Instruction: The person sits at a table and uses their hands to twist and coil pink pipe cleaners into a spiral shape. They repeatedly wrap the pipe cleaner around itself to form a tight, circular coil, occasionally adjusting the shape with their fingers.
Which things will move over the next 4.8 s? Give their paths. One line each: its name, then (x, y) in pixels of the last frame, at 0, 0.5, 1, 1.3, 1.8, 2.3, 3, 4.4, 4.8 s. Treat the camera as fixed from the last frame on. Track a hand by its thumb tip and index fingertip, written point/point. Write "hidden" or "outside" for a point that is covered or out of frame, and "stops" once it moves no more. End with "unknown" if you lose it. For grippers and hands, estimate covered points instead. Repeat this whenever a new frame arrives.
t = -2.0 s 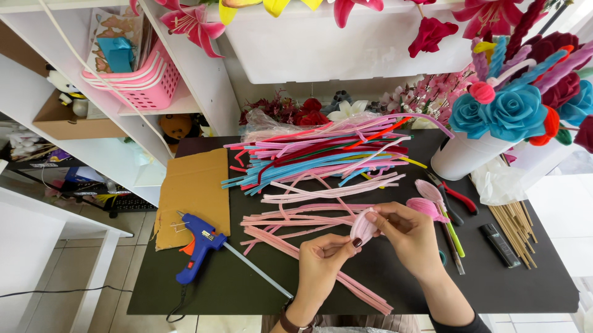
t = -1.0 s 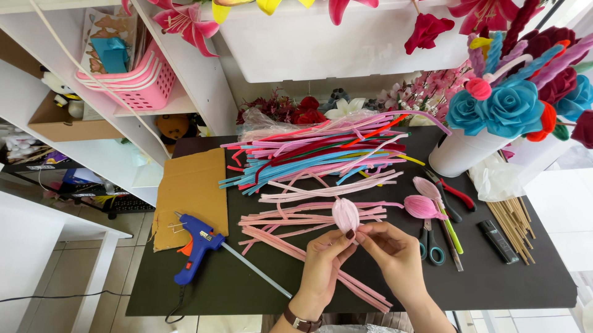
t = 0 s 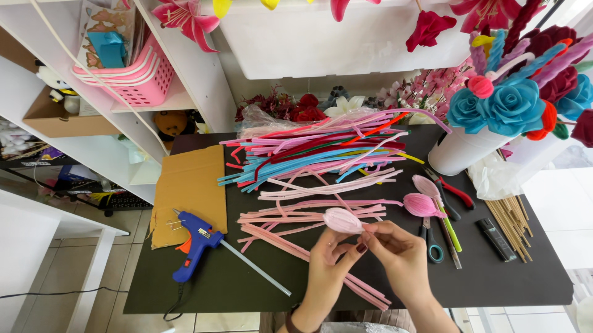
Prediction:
pale pink pipe cleaner petal: (343, 221) (348, 251) (345, 252) (344, 250) (346, 247) (349, 249) (344, 241) (337, 238) (339, 235)
left hand: (364, 246)/(359, 226) (363, 256)/(364, 239) (360, 254)/(363, 244) (361, 250)/(362, 245) (359, 250)/(360, 240) (359, 248)/(361, 243) (363, 246)/(366, 238) (355, 244)/(359, 241) (357, 237)/(358, 232)
right hand: (367, 237)/(363, 229) (370, 250)/(361, 245) (370, 249)/(366, 246) (369, 248)/(365, 245) (368, 249)/(363, 245) (369, 249)/(364, 245) (369, 247)/(376, 247) (380, 237)/(376, 234) (365, 249)/(367, 249)

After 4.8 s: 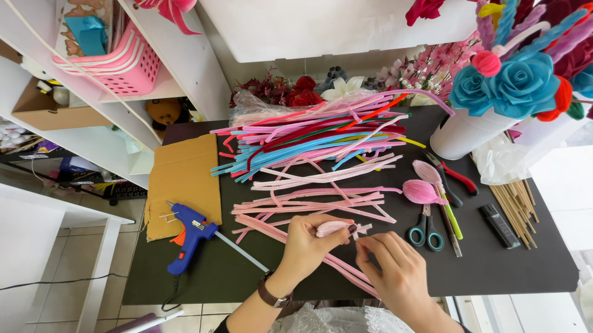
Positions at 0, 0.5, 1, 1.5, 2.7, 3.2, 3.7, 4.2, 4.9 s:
pale pink pipe cleaner petal: (334, 228) (344, 255) (347, 247) (348, 237) (330, 250) (339, 244) (345, 239) (352, 224) (379, 255)
left hand: (352, 230)/(353, 225) (363, 263)/(366, 254) (363, 255)/(368, 249) (359, 232)/(365, 226) (353, 256)/(355, 250) (352, 263)/(354, 239) (349, 258)/(348, 209) (356, 244)/(361, 239) (374, 274)/(379, 280)
right hand: (360, 243)/(362, 243) (374, 241)/(373, 248) (373, 250)/(369, 250) (373, 230)/(365, 232) (360, 261)/(355, 254) (363, 251)/(362, 250) (366, 251)/(366, 251) (374, 246)/(369, 245) (393, 231)/(375, 236)

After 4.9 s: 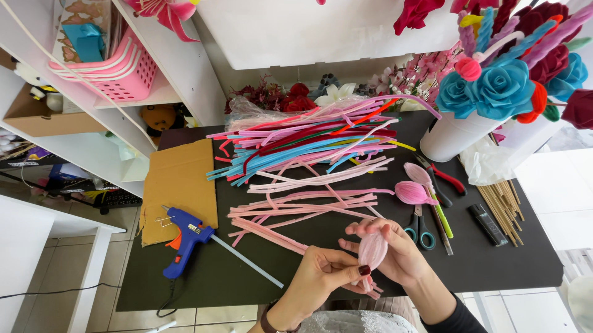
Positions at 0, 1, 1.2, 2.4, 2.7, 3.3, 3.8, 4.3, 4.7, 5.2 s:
pale pink pipe cleaner petal: (372, 251) (370, 263) (360, 250) (353, 235) (354, 231) (351, 229) (348, 233) (347, 239) (346, 243) (348, 249)
left hand: (368, 269)/(373, 275) (366, 279)/(369, 284) (358, 273)/(359, 270) (351, 255)/(357, 252) (349, 248)/(353, 239) (345, 244)/(354, 256) (345, 250)/(355, 254) (344, 256)/(355, 263) stops
right hand: (386, 228)/(368, 233) (383, 240)/(377, 251) (425, 211)/(374, 198) (394, 202)/(373, 189) (345, 241)/(334, 237) (340, 235)/(340, 243) (340, 237)/(334, 231) (342, 237)/(336, 229) (343, 237)/(336, 227) (354, 237)/(341, 236)

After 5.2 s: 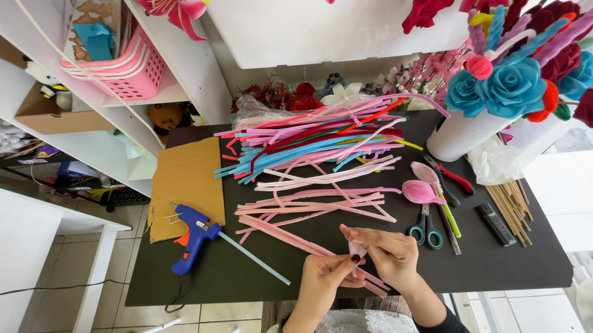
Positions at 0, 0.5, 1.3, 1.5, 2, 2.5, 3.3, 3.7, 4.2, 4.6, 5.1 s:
pale pink pipe cleaner petal: (358, 247) (349, 233) (372, 259) (376, 266) (374, 269) (361, 238) (356, 239) (353, 251) (353, 240) (349, 233) (354, 222)
left hand: (357, 256)/(367, 263) (346, 247)/(354, 249) (363, 272)/(361, 285) (367, 277)/(361, 292) (366, 276)/(366, 285) (359, 253)/(365, 261) (337, 237)/(358, 222) (347, 237)/(355, 238) (343, 222)/(359, 212) (349, 222)/(361, 207) (356, 227)/(363, 205)
right hand: (364, 236)/(351, 235) (410, 215)/(404, 205) (389, 254)/(369, 243) (392, 260)/(376, 259) (391, 258)/(382, 263) (373, 237)/(370, 227) (354, 245)/(348, 249) (350, 254)/(352, 262) (352, 243)/(350, 250) (351, 235)/(344, 234) (352, 237)/(351, 247)

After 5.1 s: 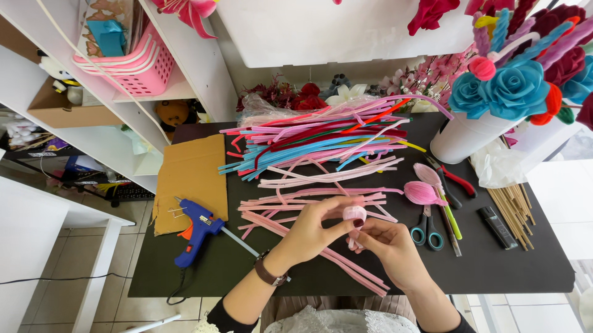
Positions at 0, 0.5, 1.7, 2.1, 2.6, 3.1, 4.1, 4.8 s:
pale pink pipe cleaner petal: (354, 218) (356, 234) (362, 214) (358, 219) (372, 229) (366, 228) (362, 232) (360, 238)
left hand: (356, 222)/(364, 201) (357, 226)/(367, 215) (362, 244)/(364, 228) (358, 239)/(359, 231) (362, 243)/(363, 240) (355, 238)/(360, 236) (359, 244)/(371, 257) (358, 248)/(371, 264)
right hand: (352, 233)/(351, 243) (351, 235)/(348, 240) (368, 238)/(361, 234) (367, 234)/(356, 235) (357, 240)/(355, 228) (361, 225)/(354, 230) (356, 241)/(348, 220) (363, 233)/(352, 224)

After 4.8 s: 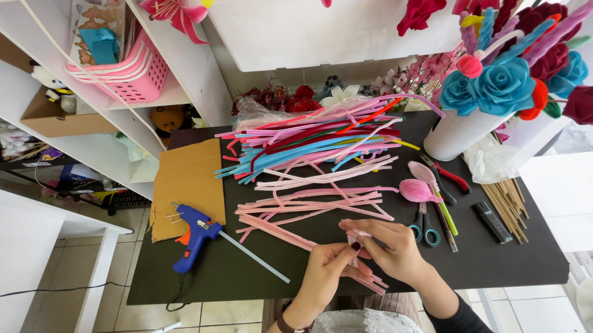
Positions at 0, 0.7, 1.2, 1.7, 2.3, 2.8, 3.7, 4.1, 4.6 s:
pale pink pipe cleaner petal: (356, 239) (359, 237) (368, 248) (339, 230) (347, 178) (345, 165) (347, 169) (349, 176) (345, 173)
pale pink pipe cleaner petal: (421, 173) (421, 173) (421, 173) (421, 173) (413, 178) (366, 166) (357, 165) stops
left hand: (355, 249)/(368, 264) (357, 250)/(370, 273) (367, 259)/(379, 280) (347, 243)/(359, 231) (340, 183)/(353, 177) (343, 174)/(348, 170) (341, 178)/(351, 175) (343, 186)/(348, 182) (343, 185)/(343, 181)
right hand: (359, 233)/(347, 225) (383, 235)/(354, 211) (389, 247)/(355, 236) (465, 174)/(454, 174) (425, 179)/(423, 173) (367, 177)/(365, 173) (355, 179)/(354, 182) (356, 183)/(357, 186) (358, 185)/(362, 169)

